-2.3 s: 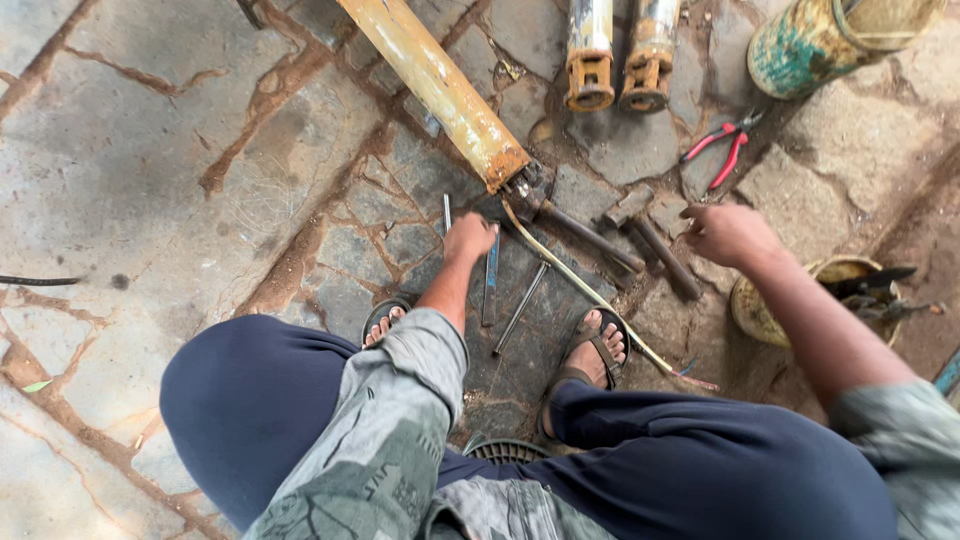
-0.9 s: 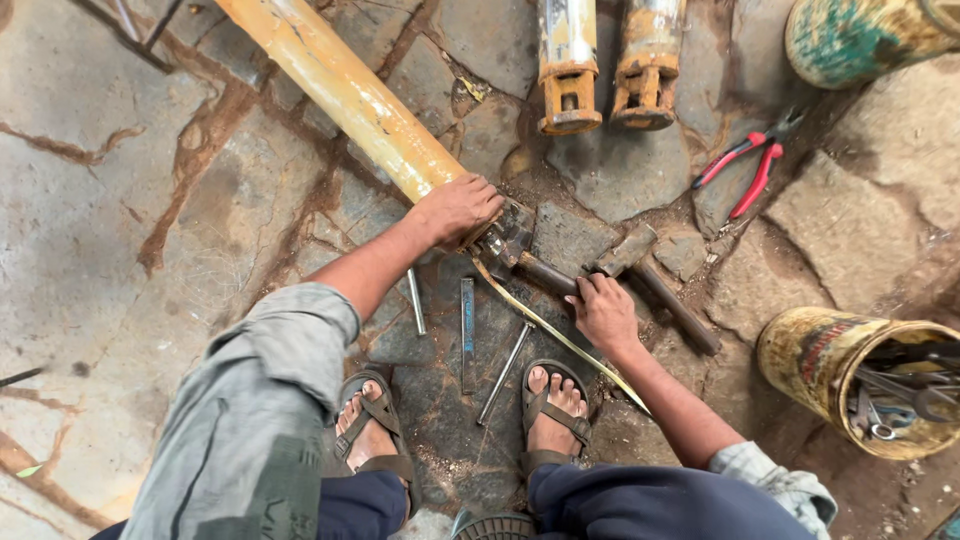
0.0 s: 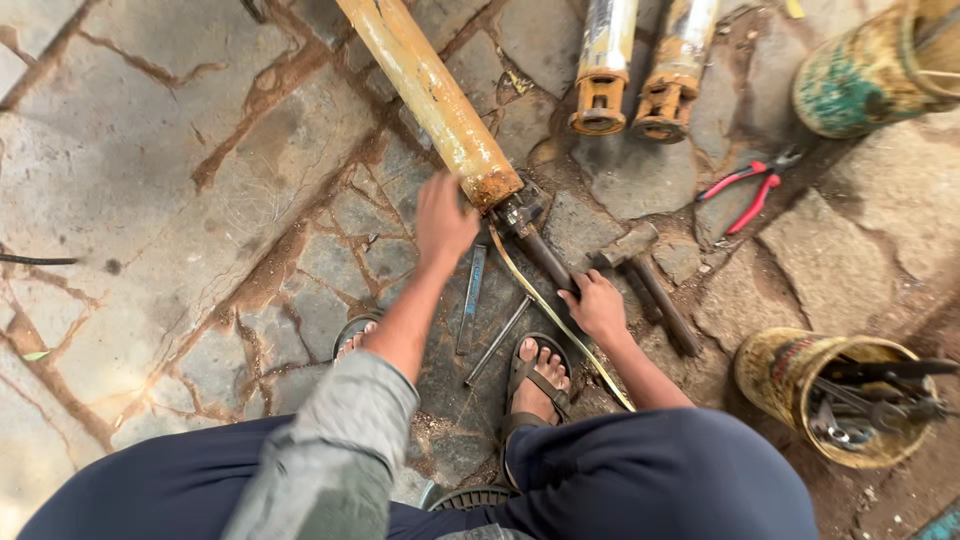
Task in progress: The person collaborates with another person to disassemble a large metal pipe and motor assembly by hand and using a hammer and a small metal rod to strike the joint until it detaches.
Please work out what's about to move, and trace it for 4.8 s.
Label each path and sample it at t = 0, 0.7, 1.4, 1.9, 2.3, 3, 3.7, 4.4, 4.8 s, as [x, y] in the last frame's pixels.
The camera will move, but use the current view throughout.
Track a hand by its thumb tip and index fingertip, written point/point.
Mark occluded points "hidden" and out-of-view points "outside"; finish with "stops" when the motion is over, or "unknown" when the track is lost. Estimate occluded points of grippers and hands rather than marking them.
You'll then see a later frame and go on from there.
large rusty yellow pipe and motor assembly: [427, 93] [427, 93] [427, 93] [392, 92] [402, 103] [394, 90] [405, 96] [391, 82] [403, 96]
steel-faced hammer with dark handle: [545, 258] [613, 378] stops
rusty sledge hammer with brown handle: [657, 294] [657, 294] [603, 297] [545, 275] [526, 256] [531, 260] [535, 263] stops
left hand: [466, 208]/[458, 174] [479, 359]/[477, 353] [506, 246]/[513, 260] [512, 226]/[508, 257] [517, 230]/[501, 254] [473, 225]/[493, 189] [459, 217]/[503, 185] [468, 212]/[508, 180] [464, 221]/[481, 184]
right hand: [560, 293]/[572, 276] [644, 402]/[671, 388] [595, 315]/[604, 308] [544, 283]/[554, 266] [525, 267]/[538, 240] [534, 274]/[542, 252] [537, 275]/[549, 255] [543, 277]/[551, 255] [546, 283]/[554, 258]

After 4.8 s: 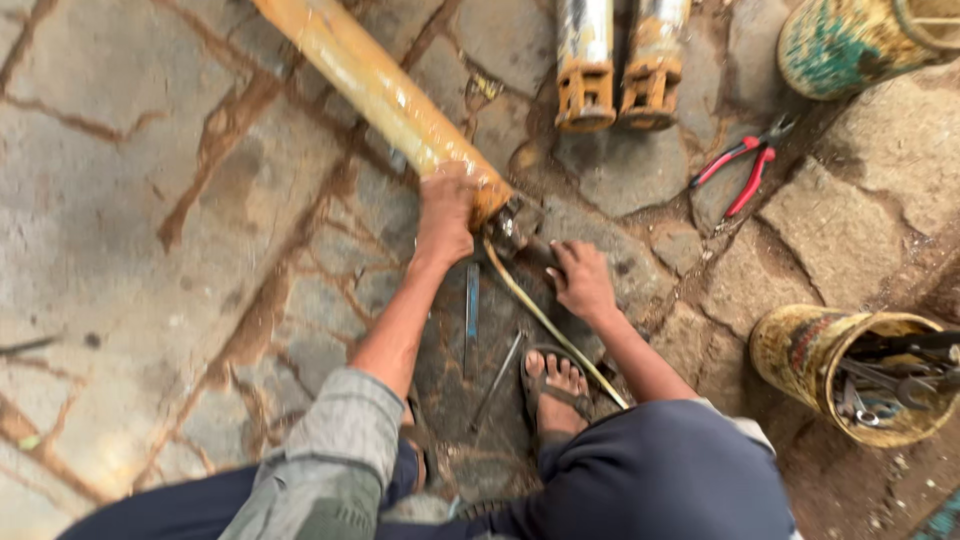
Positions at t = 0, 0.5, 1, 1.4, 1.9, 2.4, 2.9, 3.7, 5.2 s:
large rusty yellow pipe and motor assembly: [387, 102] [351, 178] stops
steel-faced hammer with dark handle: [607, 369] [628, 381] [627, 387] [633, 366] [529, 261] [566, 204] [563, 185] [636, 358] [570, 244]
rusty sledge hammer with brown handle: [542, 253] [536, 285] stops
small shiny metal rod: [408, 261] [408, 261] [391, 286] [406, 259] [473, 229] [476, 226] [472, 224] [469, 342] [411, 227]
left hand: [460, 219]/[473, 181] [465, 319]/[452, 318] [408, 298]/[397, 300] [437, 237]/[441, 226] [481, 226]/[496, 203] [481, 229]/[487, 193] [474, 228]/[487, 196] [484, 329]/[474, 324] [450, 216]/[456, 217]
right hand: [549, 273]/[554, 247] [638, 389]/[647, 370] [631, 407]/[656, 385] [637, 384]/[639, 384] [512, 279]/[543, 282] [543, 271]/[533, 224] [537, 253]/[546, 247] [607, 378]/[616, 391] [566, 263]/[568, 276]

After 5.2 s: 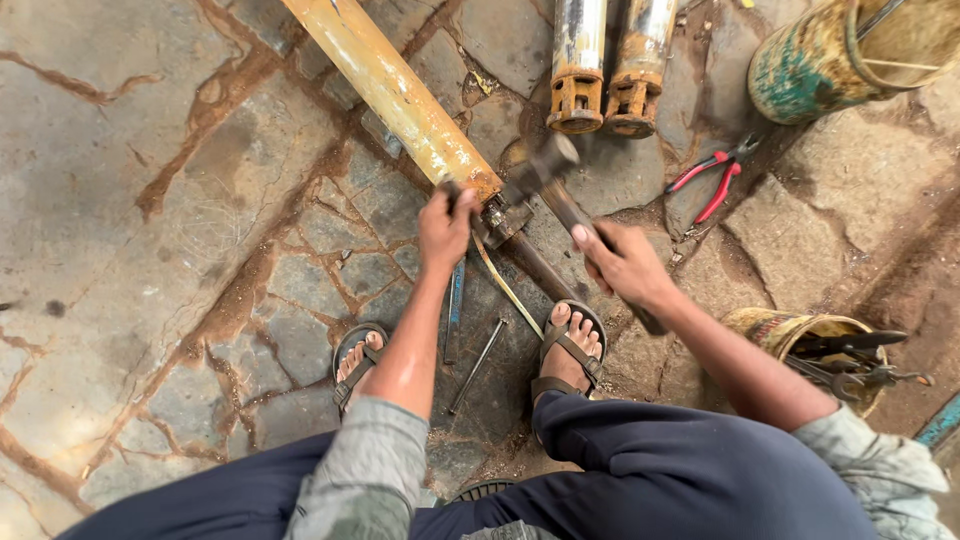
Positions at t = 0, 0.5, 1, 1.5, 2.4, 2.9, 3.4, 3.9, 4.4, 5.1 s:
large rusty yellow pipe and motor assembly: [393, 98] [404, 104] [404, 98] [395, 93] [361, 105] stops
steel-faced hammer with dark handle: [582, 225] [648, 277] [641, 279] [641, 279] [595, 208] [553, 199] [555, 195] [579, 185] [579, 154] [531, 212]
small shiny metal rod: [449, 195] [456, 252] [467, 243] [461, 242] [482, 207] stops
left hand: [475, 193]/[478, 196] [460, 220]/[473, 235] [476, 215]/[483, 230] [474, 221]/[479, 240] [497, 206]/[495, 201] [498, 210]/[500, 201] [495, 211]/[496, 203] [499, 206]/[499, 202] [491, 210]/[492, 202] [491, 214]/[496, 201]
right hand: [584, 237]/[582, 251] [593, 262]/[610, 249] [528, 273]/[536, 250] [530, 275]/[535, 252] [593, 219]/[597, 248] [561, 234]/[593, 247] [561, 236]/[593, 246] [580, 225]/[610, 228] [576, 218]/[602, 220] [534, 237]/[575, 245]

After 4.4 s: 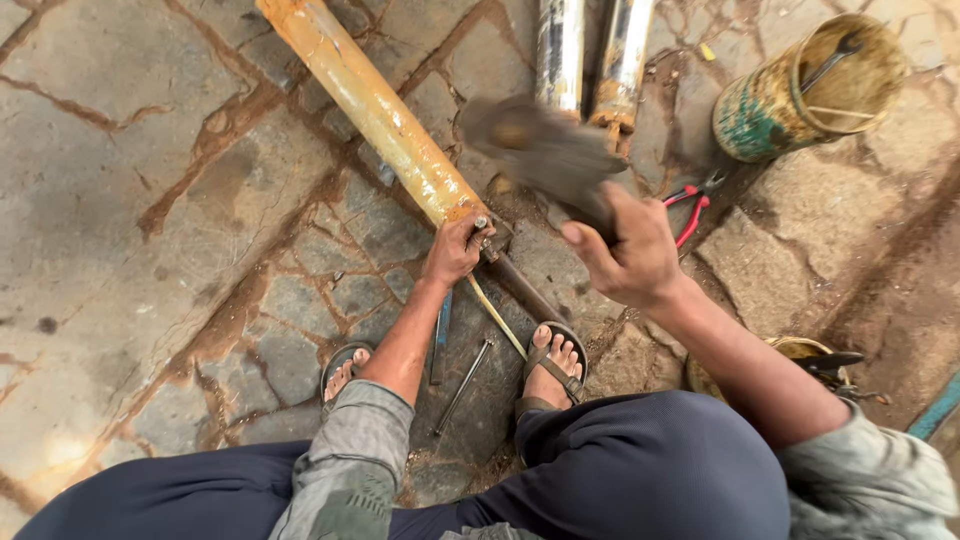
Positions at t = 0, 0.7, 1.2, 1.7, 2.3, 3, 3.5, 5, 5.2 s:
large rusty yellow pipe and motor assembly: [375, 114] [375, 114] [375, 114] [375, 114] [375, 114] [375, 114] [375, 114] [369, 79] [373, 80]
steel-faced hammer with dark handle: [567, 172] [524, 226] [555, 208] [552, 194] [558, 224] [586, 173] [602, 286] [613, 289] [613, 289]
small shiny metal rod: [478, 226] [481, 229] [475, 217] [467, 218] [478, 224] [473, 212] [405, 242] [425, 224] [412, 197]
left hand: [485, 226]/[486, 220] [485, 231]/[489, 219] [487, 219]/[491, 209] [479, 222]/[481, 216] [481, 222]/[484, 208] [485, 220]/[481, 210] [413, 231]/[421, 244] [460, 217]/[429, 241] [447, 187]/[379, 187]
right hand: [565, 228]/[588, 231] [527, 248]/[564, 256] [552, 240]/[591, 249] [550, 228]/[585, 230] [547, 256]/[565, 211] [577, 220]/[596, 238] [587, 269]/[605, 292] [484, 244]/[500, 219] [464, 227]/[475, 222]

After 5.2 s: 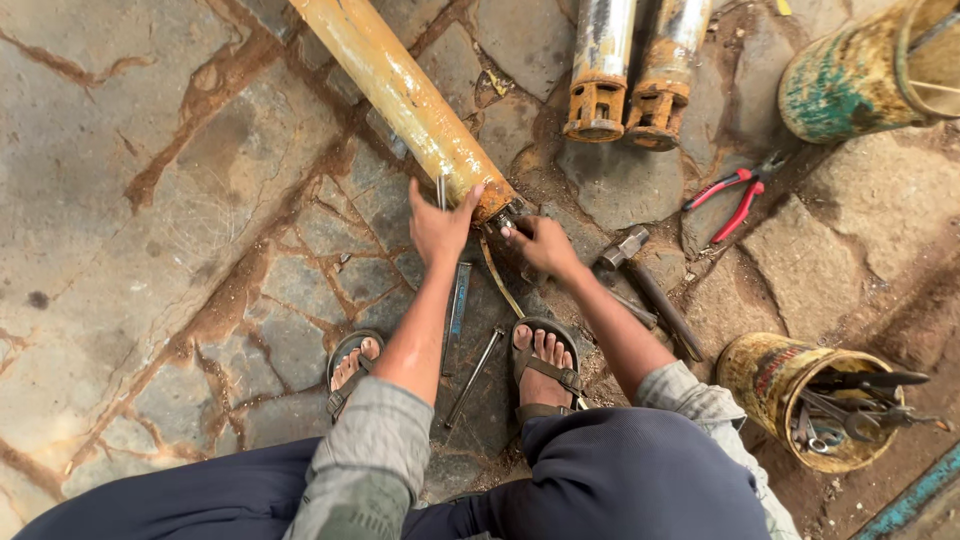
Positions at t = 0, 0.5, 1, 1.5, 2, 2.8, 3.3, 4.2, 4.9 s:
large rusty yellow pipe and motor assembly: [402, 105] [407, 109] [414, 110] [427, 112] [446, 85] [452, 87] [448, 67] [401, 110] [401, 110]
steel-faced hammer with dark handle: [657, 297] [657, 297] [657, 297] [657, 297] [657, 297] [657, 297] [657, 297] [591, 288] [592, 250]
rusty sledge hammer with brown handle: [618, 300] [618, 300] [590, 286] [562, 261] [566, 249] [567, 251] [560, 267] [547, 299] [547, 299]
small shiny metal rod: [442, 195] [445, 181] [439, 214] [472, 242] [489, 238] [501, 243] [489, 229] [505, 208] [508, 211]
left hand: [483, 185]/[406, 180] [487, 178]/[410, 168] [466, 200]/[451, 237] [491, 212]/[493, 239] [494, 201]/[513, 226] [498, 203]/[511, 234] [494, 202]/[502, 233] [520, 209]/[517, 203] [522, 214]/[521, 205]
right hand: [500, 230]/[511, 221] [497, 239]/[514, 222] [582, 293]/[601, 271] [552, 269]/[561, 251] [550, 265]/[559, 244] [541, 263]/[553, 244] [526, 218]/[530, 209] [650, 282]/[663, 294] [568, 288]/[605, 277]

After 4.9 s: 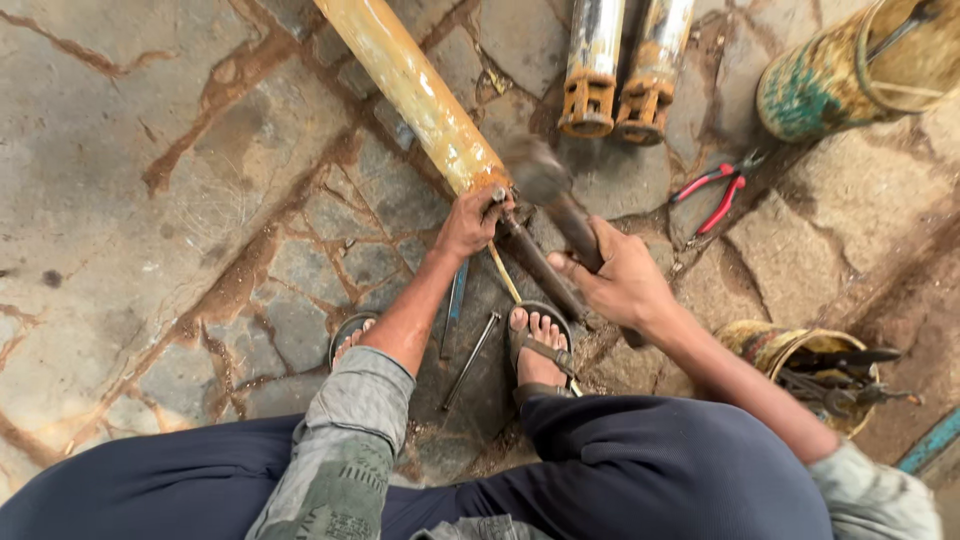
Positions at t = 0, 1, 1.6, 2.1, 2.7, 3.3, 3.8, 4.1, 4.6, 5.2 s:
steel-faced hammer with dark handle: [573, 228] [581, 176] [602, 141] [601, 182] [548, 195] [580, 169] [585, 149] [573, 202] [542, 210] [579, 183]
right hand: [552, 259]/[585, 249] [568, 209]/[597, 229] [567, 211]/[581, 217] [569, 219]/[578, 200] [539, 221]/[581, 245] [576, 204]/[609, 234] [580, 197]/[612, 226] [550, 212]/[595, 239] [536, 230]/[581, 245] [565, 209]/[608, 243]

